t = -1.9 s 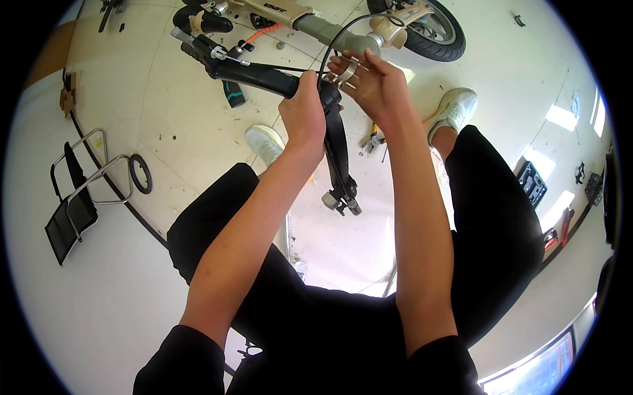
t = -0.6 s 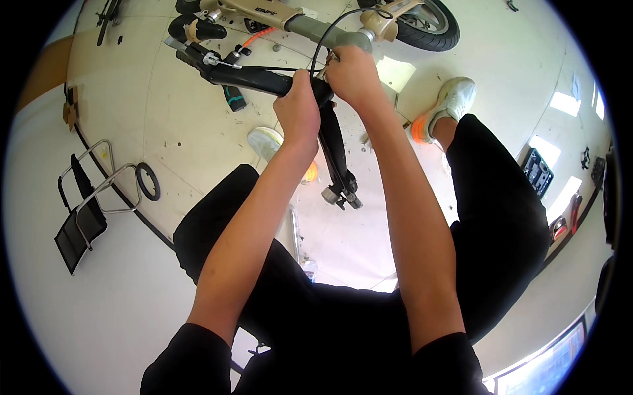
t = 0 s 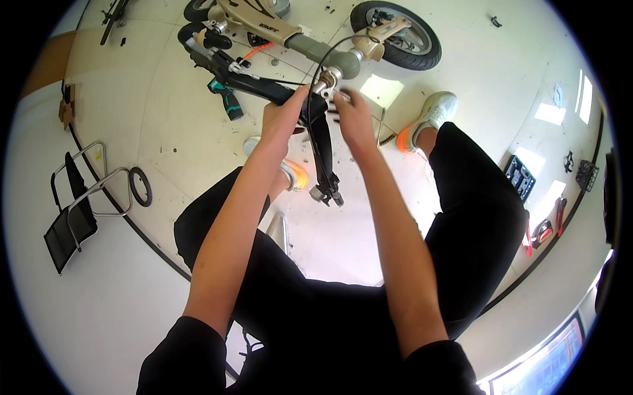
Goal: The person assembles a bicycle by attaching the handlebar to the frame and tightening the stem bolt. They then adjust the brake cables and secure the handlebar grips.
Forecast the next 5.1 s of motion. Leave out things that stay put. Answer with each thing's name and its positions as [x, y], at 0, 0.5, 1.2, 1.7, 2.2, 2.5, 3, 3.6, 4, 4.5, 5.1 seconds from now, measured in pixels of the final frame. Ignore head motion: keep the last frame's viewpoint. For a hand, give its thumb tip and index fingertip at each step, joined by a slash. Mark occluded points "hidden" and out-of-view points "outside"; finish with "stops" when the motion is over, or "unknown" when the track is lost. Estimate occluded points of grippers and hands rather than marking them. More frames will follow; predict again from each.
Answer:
gold children's bicycle: [279, 33] [279, 32] [282, 32] [281, 32] [287, 31] [288, 30] [288, 28] [291, 26] [293, 28] stops
black bicycle handlebar: [313, 105] [316, 109] [314, 109] [324, 108] [333, 101] [336, 102] [331, 99] stops
silver quick-release lever: [336, 95] [336, 95] [336, 95] [336, 95] [357, 86] hidden hidden hidden [356, 72] [349, 81] [345, 83]
left hand: [304, 88]/[302, 97] [299, 94]/[295, 85] [303, 92]/[292, 93] [336, 105]/[328, 105] [342, 94]/[331, 91] [338, 85]/[330, 89] [317, 74]/[323, 87] [309, 73]/[324, 92] [316, 73]/[326, 95] [312, 72]/[332, 88] [309, 75]/[328, 93]
right hand: [338, 94]/[332, 100] [337, 132]/[315, 140] [335, 122]/[314, 139] [350, 111]/[327, 110] [377, 79]/[357, 81] [354, 55]/[353, 71] [348, 45]/[357, 69] [326, 53]/[343, 65] [351, 51]/[344, 58] [348, 47]/[359, 64] [354, 55]/[362, 70]

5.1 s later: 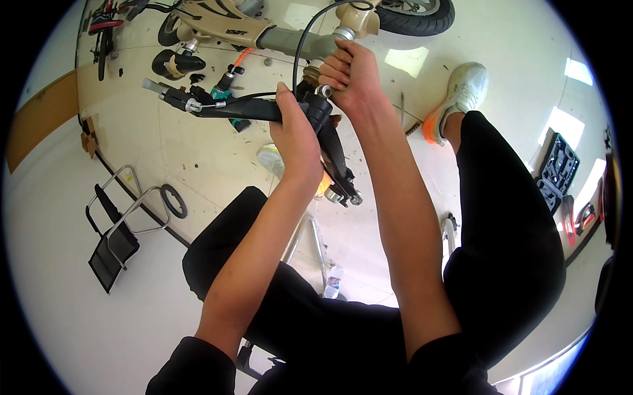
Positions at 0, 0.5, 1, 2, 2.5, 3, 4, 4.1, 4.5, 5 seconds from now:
gold children's bicycle: [249, 34] [247, 35] [245, 36] [240, 36] [242, 38] [247, 33] [272, 24] stops
black bicycle handlebar: [315, 113] [314, 110] [318, 117] [321, 103] [319, 107] [312, 109] [307, 124] stops
silver quick-release lever: [324, 91] [326, 89] [338, 83] [338, 83] [338, 83] [334, 84] [328, 84] stops
left hand: [281, 88]/[315, 100] [285, 85]/[316, 101] [287, 92]/[288, 95] [301, 92]/[292, 91] [290, 88]/[322, 98] [273, 89]/[311, 101] [263, 103]/[311, 112] stops
right hand: [339, 41]/[353, 61] [306, 39]/[330, 49] [369, 86]/[349, 99] [331, 128]/[338, 127] [372, 68]/[351, 73] [326, 37]/[340, 62] [319, 74]/[324, 91] [319, 78]/[323, 90] [322, 79]/[318, 83] [320, 77]/[315, 90]

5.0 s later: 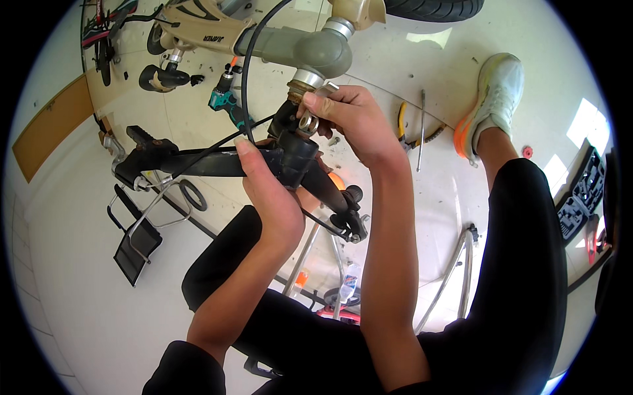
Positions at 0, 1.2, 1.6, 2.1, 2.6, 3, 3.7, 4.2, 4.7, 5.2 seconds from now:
gold children's bicycle: [228, 39] [232, 37] [234, 38] [232, 37] [230, 39] [234, 36] [226, 40] [223, 41] [222, 44] [209, 49]
black bicycle handlebar: [294, 161] [297, 160] [293, 160] [285, 158] [287, 159] [281, 156] [289, 157] [287, 153] [285, 145] [295, 130]
silver quick-release lever: [314, 109] [325, 100] [319, 105] [313, 94] [309, 95] [305, 94] [312, 95] [308, 99] [312, 109] [315, 83]
left hand: [234, 145]/[300, 137] [238, 143]/[288, 135] [233, 144]/[301, 138] [230, 145]/[279, 135] [235, 139]/[285, 129] [231, 142]/[276, 129] [233, 140]/[273, 134] [234, 137]/[287, 134] [227, 137]/[280, 119] [248, 108]/[282, 111]
right hand: [304, 98]/[301, 112] [300, 120]/[317, 112] [322, 114]/[304, 92] [300, 114]/[311, 117] [306, 112]/[291, 125] [303, 114]/[314, 142] [295, 109]/[297, 132] [361, 53]/[313, 67] [346, 65]/[325, 78] [380, 79]/[358, 79]

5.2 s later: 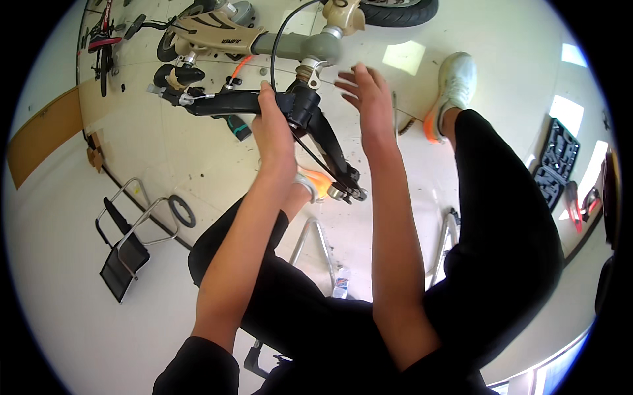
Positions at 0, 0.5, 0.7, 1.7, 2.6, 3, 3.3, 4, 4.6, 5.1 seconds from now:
gold children's bicycle: [242, 40] [227, 41] [224, 44] [198, 63] [233, 38] [216, 38] [88, 169] hidden outside outside
black bicycle handlebar: [301, 107] [320, 104] [329, 105] [327, 102] [344, 97] [356, 123] [593, 141] hidden hidden hidden
left hand: [267, 86]/[290, 95] [318, 120]/[308, 103] [325, 126]/[319, 109] [332, 93]/[328, 92] [277, 97]/[263, 65] [177, 114]/[172, 75] unknown
right hand: [363, 67]/[346, 73] [342, 121]/[322, 121] [346, 122]/[329, 121] [385, 119]/[366, 123] [322, 144]/[327, 145] [337, 182]/[349, 175] [355, 253]/[371, 244] unknown

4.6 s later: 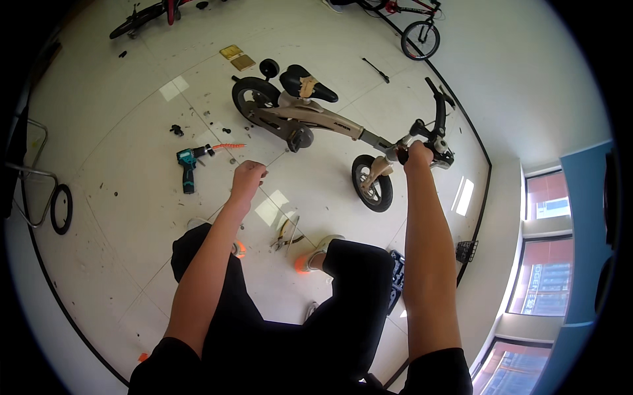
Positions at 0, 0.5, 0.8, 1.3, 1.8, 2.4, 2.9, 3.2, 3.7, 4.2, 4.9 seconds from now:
black bicycle handlebar: [439, 126] [441, 126] [441, 127] [437, 130] [440, 131] [437, 129] [439, 133] [441, 142] [444, 127] [445, 132] [448, 132]
left hand: [263, 168]/[266, 168] [229, 147]/[232, 150] [219, 128]/[222, 131] [242, 115]/[244, 119] [270, 141]/[270, 143] [287, 181]/[284, 181] [235, 156]/[231, 155] [243, 77]/[240, 80] [280, 89]/[280, 92] [280, 106]/[272, 101] [290, 100]/[279, 97]
right hand: [417, 142]/[412, 145] [433, 151]/[433, 153] [434, 154]/[436, 158] [423, 155]/[422, 157] [419, 156]/[419, 159] [424, 158]/[429, 159] [436, 189]/[443, 193] [431, 204]/[436, 207] [425, 197]/[428, 196] [426, 195]/[430, 193] [431, 203]/[433, 201]

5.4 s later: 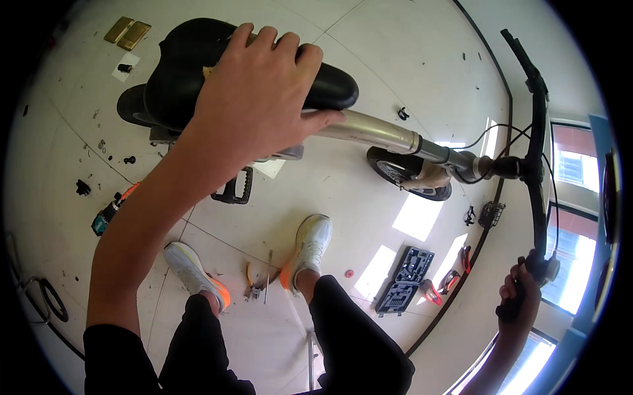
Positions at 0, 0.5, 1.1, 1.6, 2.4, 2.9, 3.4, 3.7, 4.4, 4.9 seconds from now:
gold children's bicycle: [341, 126] [357, 169] [354, 149] [372, 166] [360, 192] [344, 213] [375, 179] [368, 136] [352, 136] [331, 115]
black bicycle handlebar: [534, 168] [542, 225] [506, 119] [533, 187] [529, 211] [509, 211] [523, 183] [521, 127] [521, 171] [490, 101]
left hand: [324, 110]/[305, 55] [324, 127]/[294, 71] [324, 124]/[295, 78] [323, 114]/[288, 60] [268, 338]/[247, 313] [191, 262]/[208, 223] [282, 353]/[285, 333] [302, 337]/[302, 323] [295, 330]/[286, 313] [298, 335]/[289, 317]
right hand: [525, 262]/[521, 260] [490, 259]/[486, 257] [538, 207]/[540, 203] [490, 254]/[502, 248] [447, 314]/[436, 297] [471, 313]/[453, 319] [476, 267]/[460, 267] [539, 228]/[536, 234] [471, 186]/[459, 190] [532, 205]/[543, 196]

